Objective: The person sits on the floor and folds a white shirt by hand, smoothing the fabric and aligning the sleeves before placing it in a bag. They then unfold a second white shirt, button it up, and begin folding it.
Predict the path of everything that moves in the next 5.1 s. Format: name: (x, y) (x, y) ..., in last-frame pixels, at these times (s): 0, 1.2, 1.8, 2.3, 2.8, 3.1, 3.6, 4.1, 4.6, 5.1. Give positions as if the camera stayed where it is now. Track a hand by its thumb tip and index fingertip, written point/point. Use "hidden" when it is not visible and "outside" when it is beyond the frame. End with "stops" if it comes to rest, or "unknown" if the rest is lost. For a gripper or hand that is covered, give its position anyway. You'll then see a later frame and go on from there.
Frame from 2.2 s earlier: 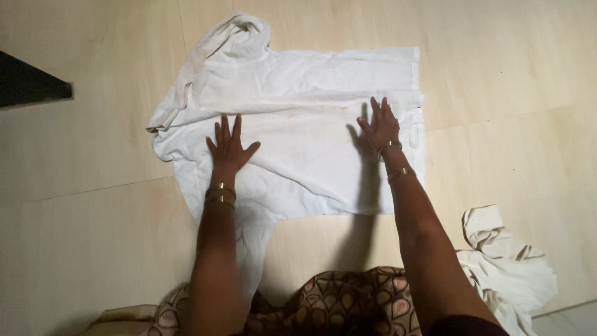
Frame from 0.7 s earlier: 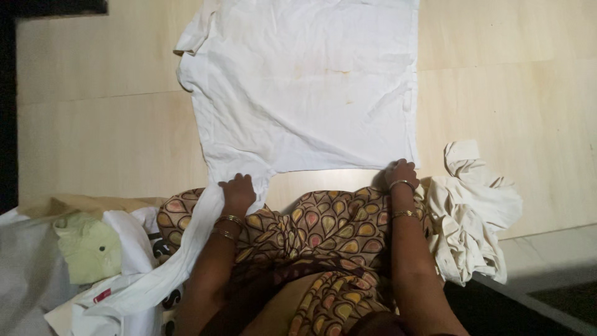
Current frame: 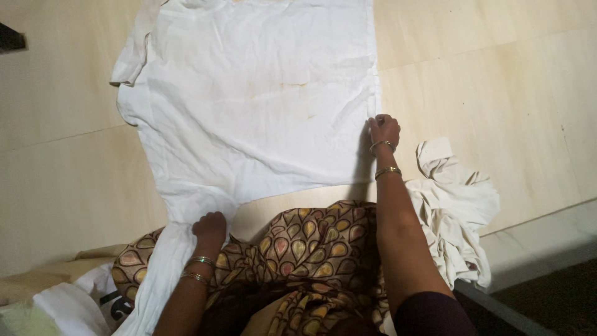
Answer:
white long-sleeved shirt: (254, 98) (257, 94) (259, 94) (259, 96) (261, 100) (258, 100) (260, 96) (265, 98) stops
left hand: (218, 222)/(217, 222) (217, 224)/(218, 225) (220, 226)/(220, 226) (222, 225)/(221, 226) (225, 231)/(224, 232) (221, 239)/(220, 237) (265, 190)/(258, 165) (263, 187)/(257, 165) stops
right hand: (371, 120)/(378, 120) (377, 94)/(383, 96) (332, 91)/(331, 72) (284, 129)/(290, 106) (294, 149)/(296, 133) (318, 150)/(323, 133) (294, 164)/(298, 141) (268, 130)/(276, 106) (382, 86)/(406, 75) (252, 128)/(256, 100)

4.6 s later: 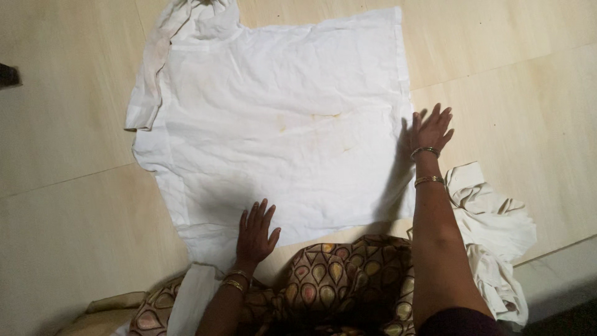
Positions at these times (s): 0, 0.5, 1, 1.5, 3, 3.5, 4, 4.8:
white long-sleeved shirt: (278, 129) (281, 127) (281, 131) (282, 129) (285, 135) (284, 129) (283, 147) (288, 161)
left hand: (278, 228)/(272, 206) (278, 228)/(272, 206) (277, 229)/(272, 207) (277, 229)/(271, 207) (276, 233)/(270, 211) (287, 243)/(273, 217) outside outside
right hand: (406, 115)/(433, 103) (266, 163)/(269, 133) (311, 132)/(324, 107) (376, 101)/(394, 87) (336, 167)/(346, 147) (427, 200)/(436, 198) (406, 209)/(421, 207) (437, 207)/(432, 198)

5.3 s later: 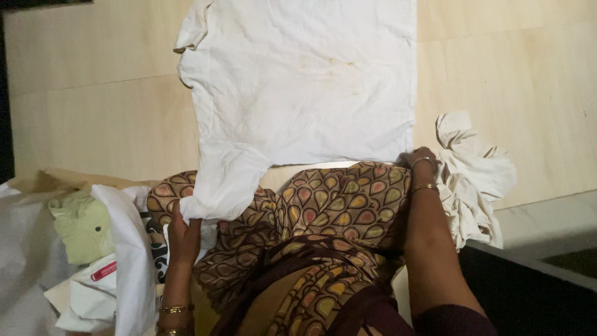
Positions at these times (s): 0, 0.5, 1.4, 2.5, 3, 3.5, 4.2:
white long-sleeved shirt: (298, 72) (295, 84) (293, 78) (288, 74) (303, 73) (306, 76) (310, 71)
left hand: (200, 208)/(193, 200) (181, 224)/(175, 212) (129, 42)/(140, 37) (265, 110)/(267, 104) (234, 128)/(233, 123) (230, 128)/(224, 125) (254, 93)/(250, 87)
right hand: (400, 156)/(414, 155) (422, 161)/(433, 154) (436, 109)/(430, 106) (281, 124)/(282, 117) (413, 104)/(427, 83) (420, 107)/(429, 92) (400, 118)/(405, 113)

